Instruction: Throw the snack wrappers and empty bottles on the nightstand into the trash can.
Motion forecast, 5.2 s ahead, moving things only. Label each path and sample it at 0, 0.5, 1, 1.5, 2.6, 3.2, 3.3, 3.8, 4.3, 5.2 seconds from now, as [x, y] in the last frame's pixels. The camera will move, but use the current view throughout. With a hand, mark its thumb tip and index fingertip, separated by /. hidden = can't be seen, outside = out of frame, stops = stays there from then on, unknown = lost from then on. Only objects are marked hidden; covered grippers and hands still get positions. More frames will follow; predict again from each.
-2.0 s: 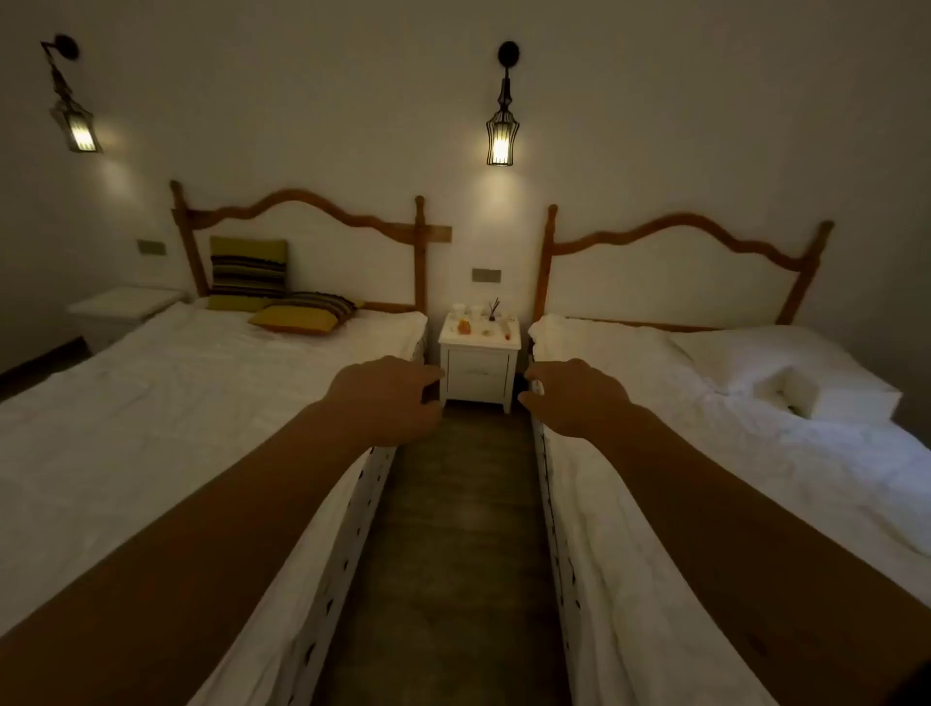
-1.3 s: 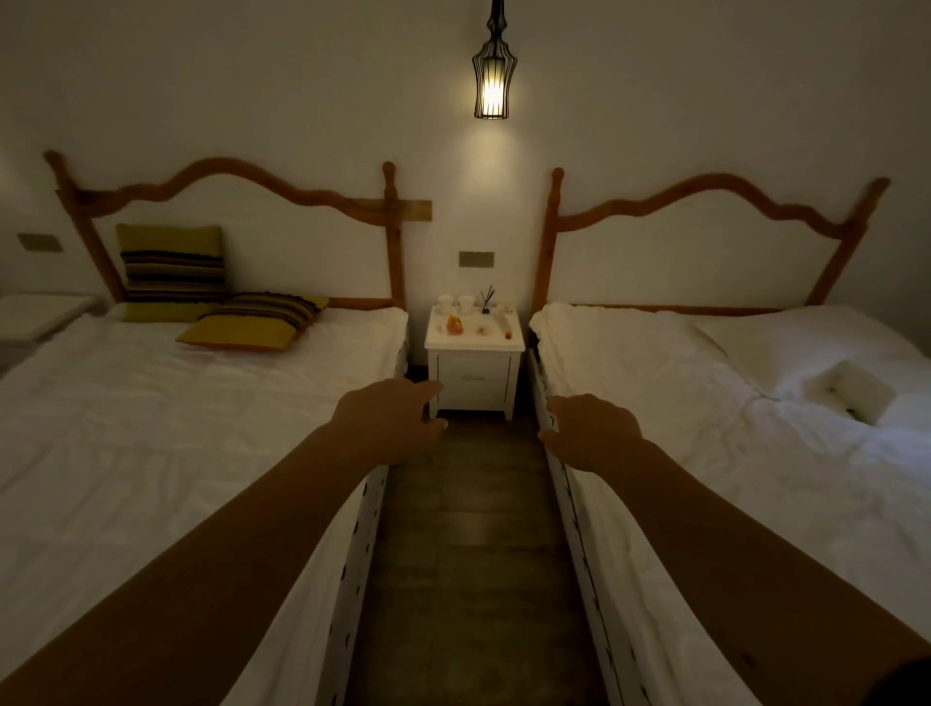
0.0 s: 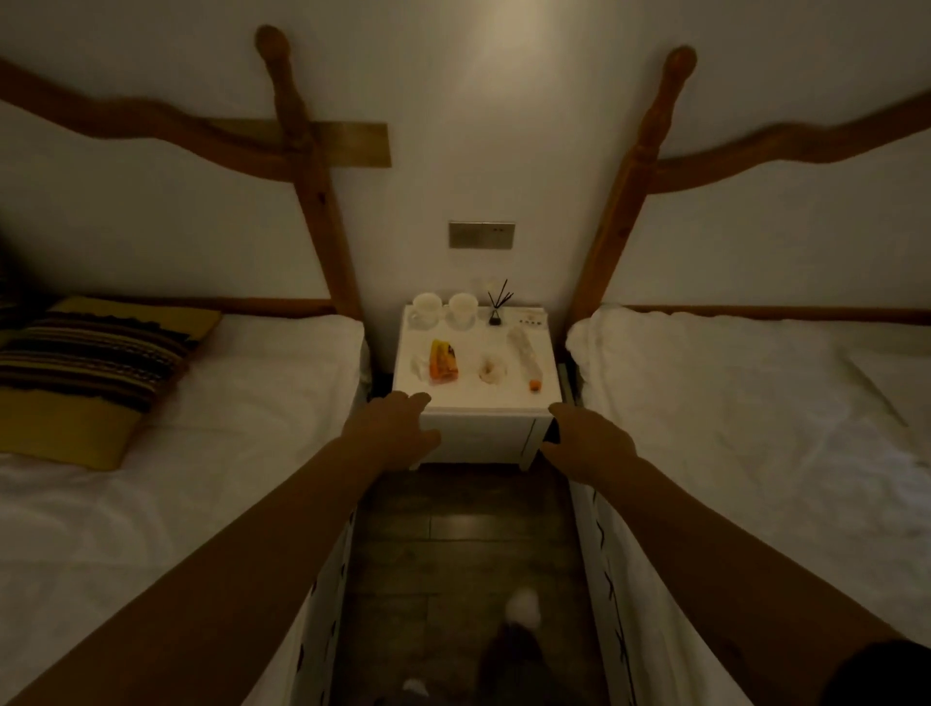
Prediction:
orange and yellow snack wrapper: [442, 361] [442, 361] [442, 361] [455, 353] [167, 601] hidden hidden hidden hidden hidden
clear plastic bottle with orange cap: [525, 358] [525, 358] [525, 358] [505, 352] [237, 490] hidden hidden hidden hidden hidden
left hand: [441, 433]/[426, 396] [455, 360]/[441, 348] [457, 359]/[433, 340] [455, 359]/[448, 342] [206, 620]/[94, 621] unknown
right hand: [539, 443]/[547, 420] [524, 367]/[536, 347] [506, 364]/[513, 338] [503, 353]/[501, 333] [246, 512]/[180, 489] unknown

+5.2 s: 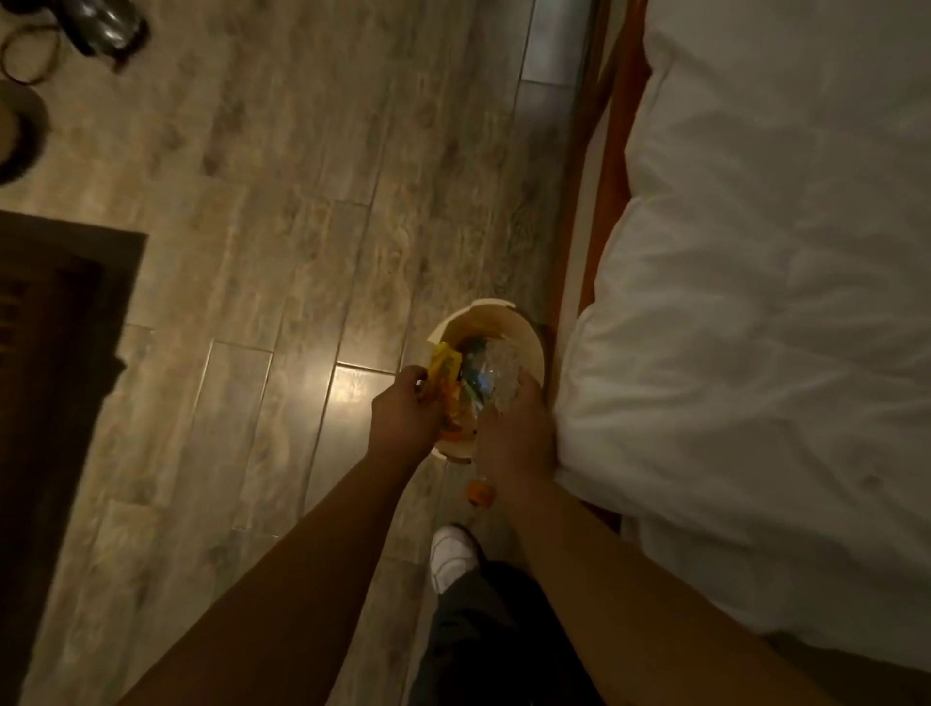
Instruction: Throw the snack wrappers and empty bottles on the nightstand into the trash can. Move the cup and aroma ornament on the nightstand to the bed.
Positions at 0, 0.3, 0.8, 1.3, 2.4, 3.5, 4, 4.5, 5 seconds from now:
clear plastic bottle with orange cap: [495, 400] [484, 376] [479, 382] hidden hidden hidden hidden hidden hidden
left hand: [442, 394]/[432, 376] [447, 378]/[435, 373] [429, 374]/[404, 346] unknown
right hand: [486, 395]/[524, 366] [478, 380]/[513, 356] [457, 397]/[492, 365] outside unknown

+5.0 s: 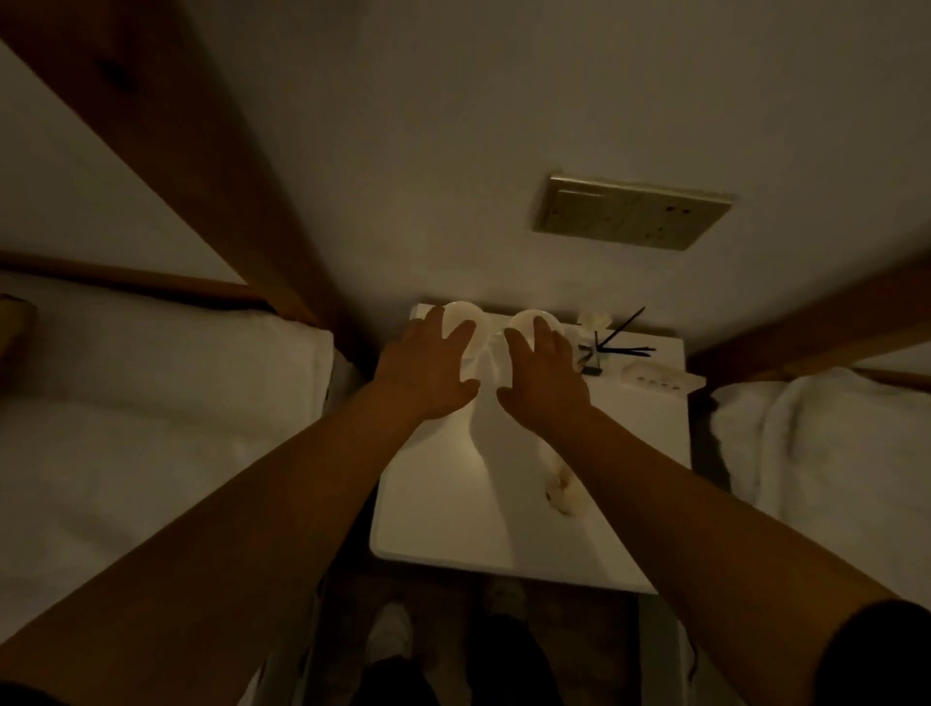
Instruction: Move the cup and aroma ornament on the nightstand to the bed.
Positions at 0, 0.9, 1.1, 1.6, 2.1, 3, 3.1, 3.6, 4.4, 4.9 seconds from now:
white cup: [461, 323] [387, 354] [283, 404] outside outside outside outside outside stops
white cup: [534, 329] [456, 350] [353, 384] outside outside outside outside hidden hidden hidden
left hand: [479, 381]/[467, 315] [405, 382]/[395, 330] [307, 432]/[283, 375] outside outside outside outside outside [373, 513]/[335, 451] [583, 447]/[561, 386]
right hand: [500, 388]/[511, 329] [452, 378]/[448, 327] [358, 413]/[344, 365] outside outside outside outside outside [393, 521]/[375, 461] [608, 450]/[614, 402]

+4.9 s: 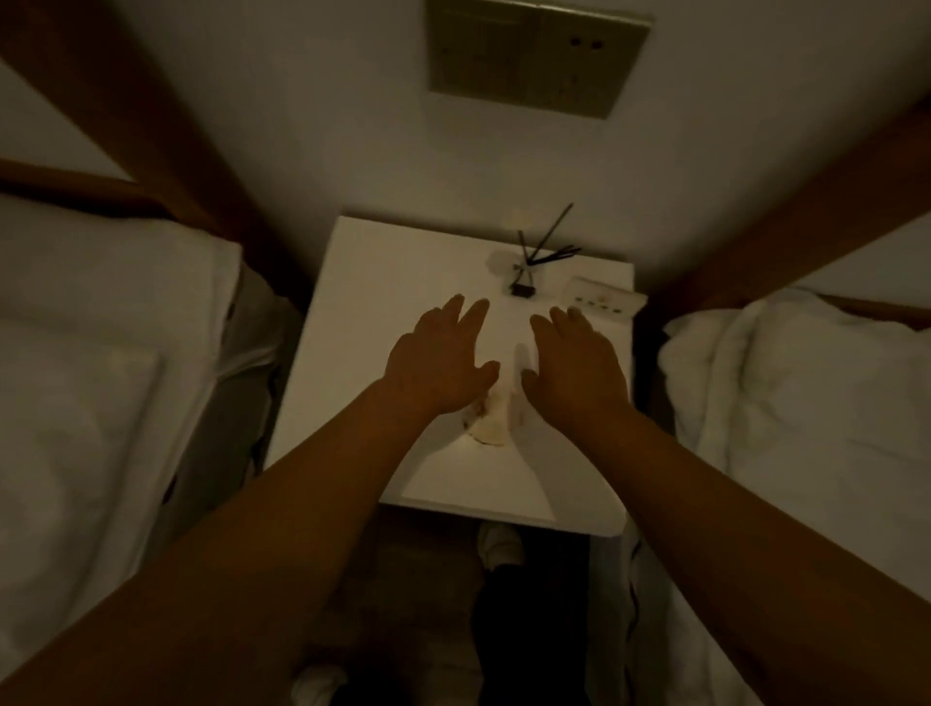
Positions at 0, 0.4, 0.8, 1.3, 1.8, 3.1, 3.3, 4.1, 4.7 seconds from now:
reed diffuser with white flower: [524, 278] [524, 278] [525, 275] [444, 276] [160, 374] outside outside outside hidden
small white sign card: [604, 301] [604, 301] [585, 296] [498, 281] [217, 355] outside outside outside hidden
left hand: [498, 362]/[479, 295] [537, 294]/[514, 260] [540, 275]/[532, 259] [458, 277]/[452, 258] [167, 377]/[152, 359] outside outside outside unknown
right hand: [527, 366]/[538, 314] [600, 322]/[600, 277] [598, 302]/[593, 285] [518, 281]/[506, 278] [241, 340]/[221, 340] outside outside outside outside

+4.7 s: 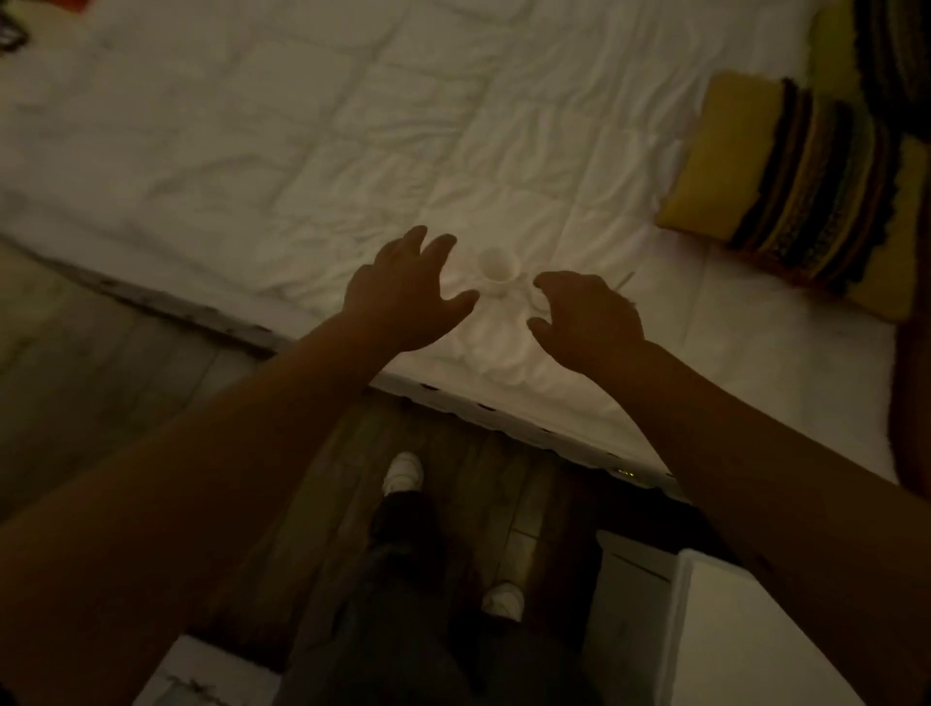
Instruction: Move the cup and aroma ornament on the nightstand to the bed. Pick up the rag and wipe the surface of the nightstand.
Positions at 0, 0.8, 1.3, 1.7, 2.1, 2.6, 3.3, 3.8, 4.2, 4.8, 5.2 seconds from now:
left hand: [476, 293]/[446, 232] outside outside outside outside outside outside outside outside outside outside
right hand: [527, 317]/[538, 278] outside outside outside outside outside outside outside outside outside outside

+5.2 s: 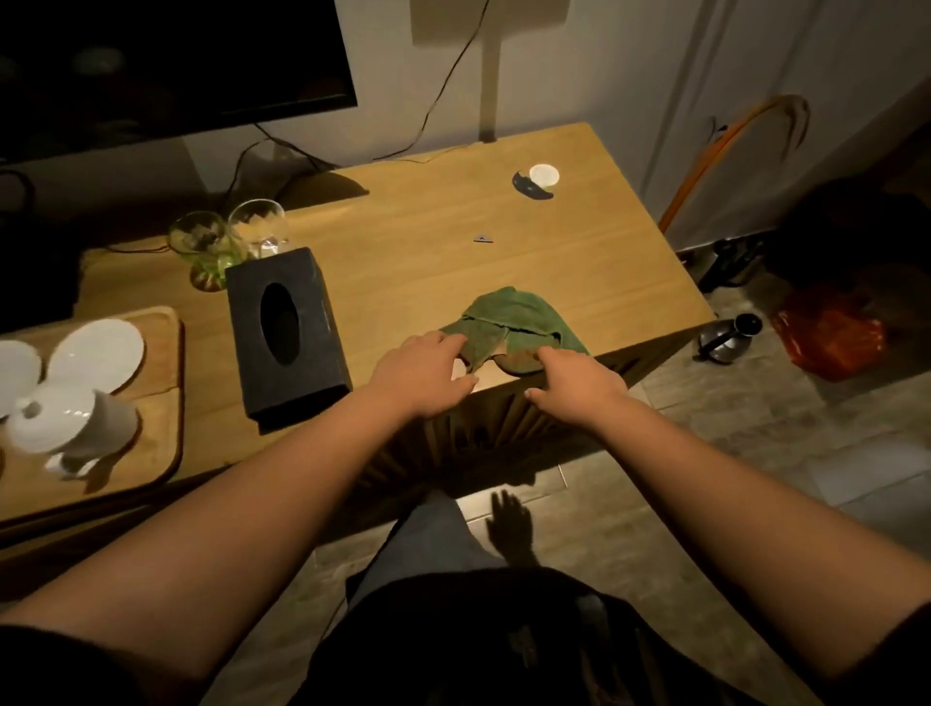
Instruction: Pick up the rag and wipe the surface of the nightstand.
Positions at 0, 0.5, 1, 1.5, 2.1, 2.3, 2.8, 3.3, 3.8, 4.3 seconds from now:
green rag: [514, 328] [515, 329] [515, 284] [517, 194] [576, 238] [560, 272] [523, 235] [510, 248] [528, 263] [553, 257]
left hand: [476, 375]/[462, 338] [490, 332]/[482, 297] [465, 230]/[468, 234] [437, 119]/[443, 115] [538, 260]/[541, 259] [521, 229]/[527, 220] [487, 169]/[489, 161] [494, 207]/[484, 171] [466, 239]/[464, 205] [450, 158]/[461, 159]
right hand: [524, 389]/[537, 362] [546, 335]/[556, 327] [559, 232]/[565, 243] [580, 185]/[602, 182] [592, 154]/[583, 169] [576, 231]/[574, 273] [590, 246]/[543, 242] [549, 256]/[533, 255] [619, 211]/[607, 219] [690, 209]/[683, 191]

